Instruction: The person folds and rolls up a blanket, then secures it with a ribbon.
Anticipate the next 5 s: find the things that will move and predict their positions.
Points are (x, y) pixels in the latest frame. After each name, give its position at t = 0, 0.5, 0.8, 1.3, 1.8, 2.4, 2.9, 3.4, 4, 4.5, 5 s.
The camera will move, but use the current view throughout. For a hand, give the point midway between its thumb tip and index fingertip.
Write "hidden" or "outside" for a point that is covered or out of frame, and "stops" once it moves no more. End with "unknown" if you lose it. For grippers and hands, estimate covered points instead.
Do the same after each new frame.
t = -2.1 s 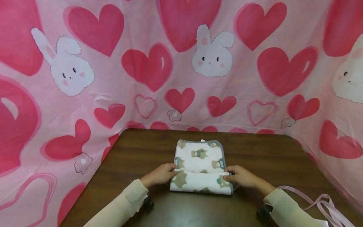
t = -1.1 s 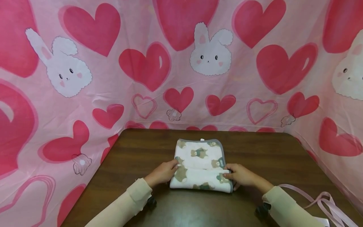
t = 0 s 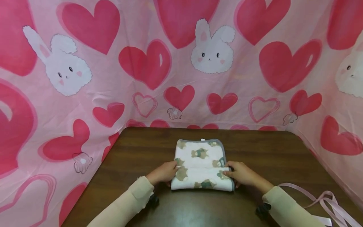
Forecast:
white bear-print blanket: (201, 166) (201, 166) (202, 166) (201, 166) (201, 165) (201, 164) (202, 164) (203, 168) (202, 172) (202, 173) (201, 176)
left hand: (178, 172) (176, 171) (181, 176) (185, 185) (179, 183) (179, 179) (180, 177) (178, 175) (177, 174) (178, 174) (177, 178)
right hand: (224, 174) (227, 176) (223, 181) (221, 185) (226, 186) (227, 182) (229, 179) (229, 177) (228, 173) (226, 169) (225, 171)

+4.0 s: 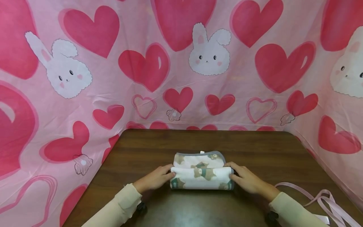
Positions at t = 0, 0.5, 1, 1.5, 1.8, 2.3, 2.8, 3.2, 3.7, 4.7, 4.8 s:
white bear-print blanket: (201, 172) (200, 174) (200, 176) (200, 177) (200, 177) (199, 176) (201, 176) (203, 180) stops
left hand: (176, 174) (177, 174) (176, 179) (175, 175) (181, 182) (180, 189) (180, 183) (178, 181) (177, 172) stops
right hand: (226, 172) (225, 169) (223, 171) (224, 172) (224, 178) (222, 186) (224, 181) (225, 178) (224, 169) (222, 173) (222, 174)

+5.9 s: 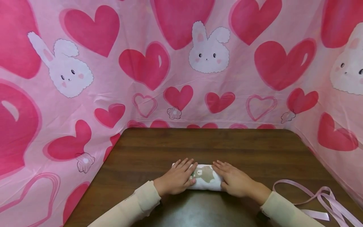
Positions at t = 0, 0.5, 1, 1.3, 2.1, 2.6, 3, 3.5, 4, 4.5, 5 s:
white bear-print blanket: (203, 177) (203, 178) (203, 181) (202, 179) (202, 178) (202, 184) (203, 185) (202, 185) (203, 185) (203, 184) (202, 176)
left hand: (197, 174) (199, 177) (200, 180) (197, 172) (181, 171) (180, 184) (180, 185) (181, 187) (180, 191) (183, 194) (186, 192)
right hand: (216, 175) (213, 181) (214, 182) (218, 175) (226, 175) (224, 178) (222, 174) (223, 169) (222, 166) (219, 161) (216, 153)

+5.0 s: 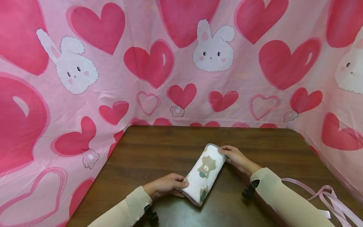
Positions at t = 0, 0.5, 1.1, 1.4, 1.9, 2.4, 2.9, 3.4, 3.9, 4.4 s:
white bear-print blanket: (205, 173) (205, 170) (205, 170) (203, 168) (204, 166) (205, 166) (207, 169) (210, 170) (210, 177) (213, 180)
left hand: (190, 189) (194, 190) (198, 190) (198, 188) (199, 187) (201, 188) (202, 193) (203, 193) (198, 194) (197, 175)
right hand: (219, 151) (215, 147) (209, 146) (207, 143) (205, 142) (205, 143) (206, 145) (206, 145) (209, 144) (229, 143)

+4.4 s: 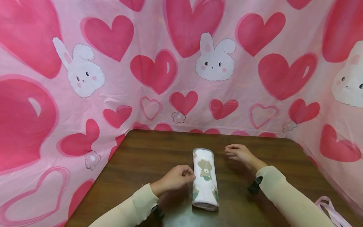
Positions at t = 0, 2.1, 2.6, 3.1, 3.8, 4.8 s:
pink satin ribbon: (327, 207) hidden (304, 196) (281, 200) (267, 177) (245, 157)

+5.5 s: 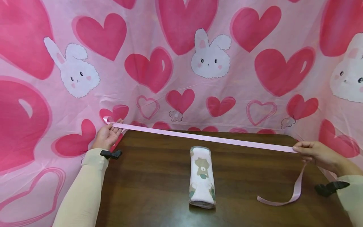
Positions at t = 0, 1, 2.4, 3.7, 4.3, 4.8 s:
pink satin ribbon: (227, 141) (219, 134) (223, 150) (224, 160) stops
left hand: (111, 121) (113, 125) (173, 154) (165, 163) stops
right hand: (298, 152) (278, 134) (248, 155) (260, 166) (262, 168) (263, 168)

